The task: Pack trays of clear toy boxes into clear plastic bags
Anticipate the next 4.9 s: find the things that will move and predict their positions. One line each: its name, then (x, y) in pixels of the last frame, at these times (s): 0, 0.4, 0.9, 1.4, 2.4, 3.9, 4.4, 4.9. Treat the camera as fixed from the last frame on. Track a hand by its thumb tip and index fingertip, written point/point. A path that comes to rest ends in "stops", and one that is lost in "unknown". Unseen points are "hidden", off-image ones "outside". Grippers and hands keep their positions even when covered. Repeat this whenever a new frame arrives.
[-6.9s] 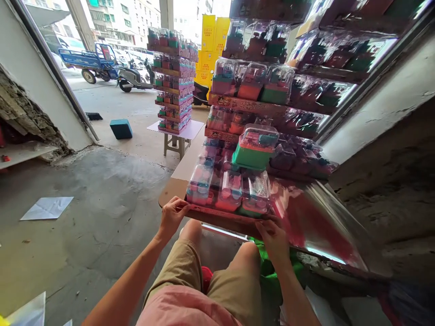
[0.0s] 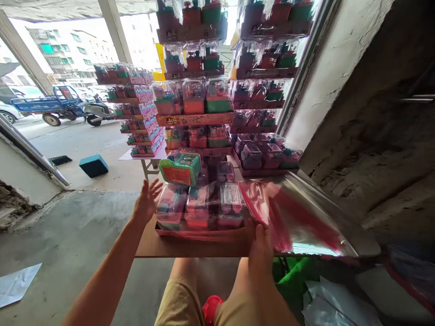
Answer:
clear toy box with green base: (180, 169) (180, 169) (180, 169) (180, 169) (180, 169) (223, 168) (248, 181) (272, 193)
left hand: (146, 178)/(160, 179) (236, 256)/(238, 261) (242, 251)/(243, 258) (230, 253)/(237, 260) (222, 259)/(226, 266) (201, 188)/(191, 167) (165, 229)/(161, 223) (160, 246)/(160, 255)
right hand: (260, 225)/(255, 223) (256, 249)/(254, 254) (246, 254)/(246, 254) (240, 254)/(240, 259) (241, 258)/(244, 259) unknown

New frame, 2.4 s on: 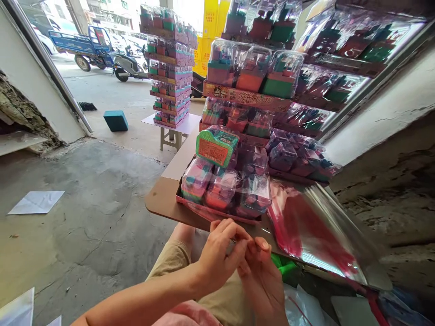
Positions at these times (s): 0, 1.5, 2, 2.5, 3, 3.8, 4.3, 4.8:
clear toy box with green base: (217, 147) (263, 159) (284, 179) (304, 198) stops
left hand: (244, 241)/(247, 249) (251, 171)/(241, 146) (190, 197)/(184, 191) (185, 211)/(180, 218) (182, 212)/(176, 219) (182, 212)/(180, 218) (179, 206)/(177, 213) (182, 209)/(177, 216)

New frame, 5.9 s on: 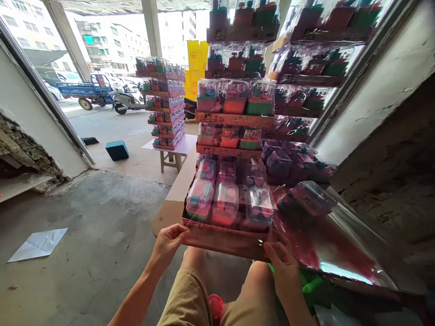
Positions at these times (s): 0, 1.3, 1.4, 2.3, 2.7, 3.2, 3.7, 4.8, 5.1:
clear plastic bag: (227, 213) (229, 210) (230, 209) (228, 211) (229, 211) (229, 210) (231, 210) (227, 205) (228, 204)
left hand: (194, 233)/(190, 236) (174, 217)/(182, 222) (177, 217)/(185, 216) (191, 226)/(186, 234) (192, 224)/(188, 230) (190, 225)/(188, 232) (189, 222)/(190, 228) stops
right hand: (265, 243)/(264, 249) (288, 218)/(273, 221) (300, 229)/(273, 228) (269, 243)/(269, 254) (265, 241)/(266, 247) (262, 242)/(264, 247) (261, 242)/(263, 244) (261, 235)/(265, 243) (261, 235)/(264, 244)

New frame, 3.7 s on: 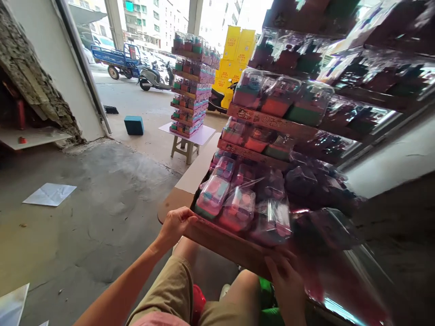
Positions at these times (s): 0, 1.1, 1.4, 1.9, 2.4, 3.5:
clear plastic bag: (241, 216) (239, 209) stops
right hand: (267, 257)/(266, 259) (268, 250)/(269, 260) (268, 250)/(269, 260) (268, 249)/(267, 260) (268, 250)/(268, 258) (225, 260)/(224, 239)

